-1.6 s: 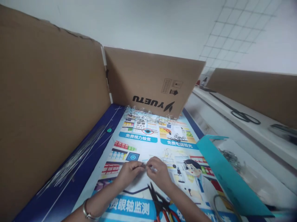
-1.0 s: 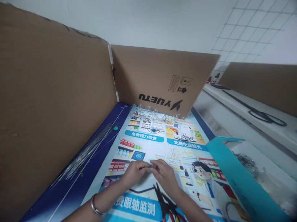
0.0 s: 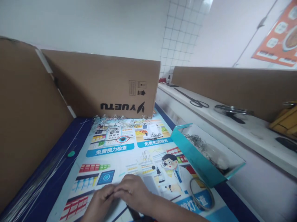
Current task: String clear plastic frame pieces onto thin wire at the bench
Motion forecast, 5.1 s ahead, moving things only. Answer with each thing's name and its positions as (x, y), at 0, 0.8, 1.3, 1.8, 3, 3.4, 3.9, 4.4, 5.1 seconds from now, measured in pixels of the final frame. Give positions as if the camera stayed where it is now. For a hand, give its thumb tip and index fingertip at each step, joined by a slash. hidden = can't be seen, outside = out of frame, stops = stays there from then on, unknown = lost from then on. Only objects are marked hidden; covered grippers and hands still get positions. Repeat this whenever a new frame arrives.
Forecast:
small clear plastic frame piece: hidden hidden (159, 148) (156, 157) (120, 182) hidden hidden hidden hidden
left hand: (119, 193)/(122, 195) (121, 192)/(121, 194) (121, 192)/(122, 194) (120, 192)/(122, 195) (118, 188)/(115, 199) (115, 189)/(116, 198) (119, 191)/(120, 199) (120, 192)/(119, 200) (120, 192)/(121, 196)
right hand: (114, 194)/(113, 193) (165, 156)/(162, 157) (162, 155)/(161, 153) (157, 159)/(157, 158) (122, 185)/(119, 188) (116, 190)/(116, 194) (117, 187)/(114, 191) (136, 177)/(133, 182) (148, 166)/(146, 167)

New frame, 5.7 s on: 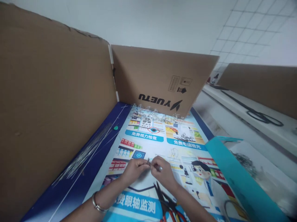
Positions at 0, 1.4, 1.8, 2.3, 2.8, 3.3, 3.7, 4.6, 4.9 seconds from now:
right hand: (155, 166)/(153, 169) (150, 165)/(148, 166) (152, 164)/(151, 161) (155, 166)/(152, 166) (156, 165)/(153, 166) (156, 165)/(153, 168) (157, 166)/(155, 169) (151, 166)/(149, 168) (151, 166)/(150, 170)

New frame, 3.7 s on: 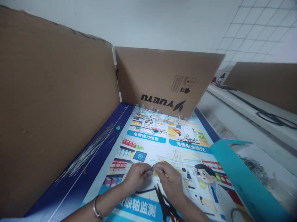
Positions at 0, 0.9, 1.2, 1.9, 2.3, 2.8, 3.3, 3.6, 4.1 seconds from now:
right hand: (158, 168)/(155, 171) (151, 168)/(149, 170) (152, 168)/(150, 171) (152, 169)/(150, 170) (149, 169)/(150, 171) (188, 161)/(184, 161) (198, 158)/(192, 158) (208, 166)/(205, 167) (197, 170)/(195, 172)

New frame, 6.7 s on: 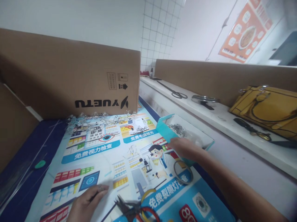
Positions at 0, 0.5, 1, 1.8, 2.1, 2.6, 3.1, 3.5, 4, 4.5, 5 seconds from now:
thin wire strung with clear plastic frame pieces: (110, 186) (109, 184) (109, 185) (109, 185) (109, 185) (108, 185) (108, 186) (109, 185) (109, 185) (103, 186) (104, 185)
small clear plastic frame piece: hidden hidden hidden hidden hidden hidden (132, 143) (136, 148) (134, 155) (105, 184) hidden
right hand: (174, 151)/(171, 154) (175, 145)/(172, 147) (140, 138)/(132, 136) (143, 153)/(133, 152) (140, 150)/(139, 153) (130, 155)/(127, 158) (134, 144)/(133, 145) (136, 147)/(136, 146) (134, 154)/(135, 153) (109, 186)/(106, 190) (109, 182)/(106, 188)

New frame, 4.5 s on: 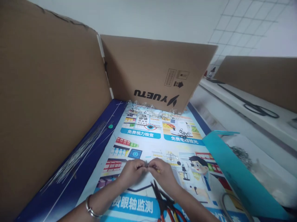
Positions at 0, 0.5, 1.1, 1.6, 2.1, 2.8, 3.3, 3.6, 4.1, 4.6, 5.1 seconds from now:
left hand: (144, 167)/(144, 175) (146, 167)/(145, 174) (147, 167)/(148, 171) stops
right hand: (151, 168)/(149, 169) (153, 165)/(149, 168) (229, 162)/(224, 156) (177, 160)/(171, 157) (175, 155)/(169, 154) (181, 162)/(177, 163) (175, 165)/(170, 166) (178, 162)/(173, 160) (171, 166)/(172, 169) (171, 176)/(171, 164) (172, 172)/(170, 166)

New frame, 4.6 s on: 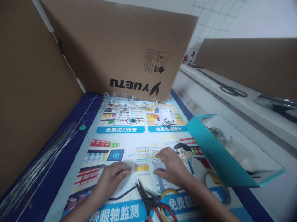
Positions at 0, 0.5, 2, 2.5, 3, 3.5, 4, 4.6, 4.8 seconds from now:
right hand: (157, 171)/(156, 158) (158, 166)/(155, 160) (182, 160)/(177, 160) (180, 162)/(180, 168) (174, 161)/(174, 165) (173, 167)/(173, 167) (181, 131)/(180, 135) (166, 144)/(164, 146) (162, 160)/(157, 155)

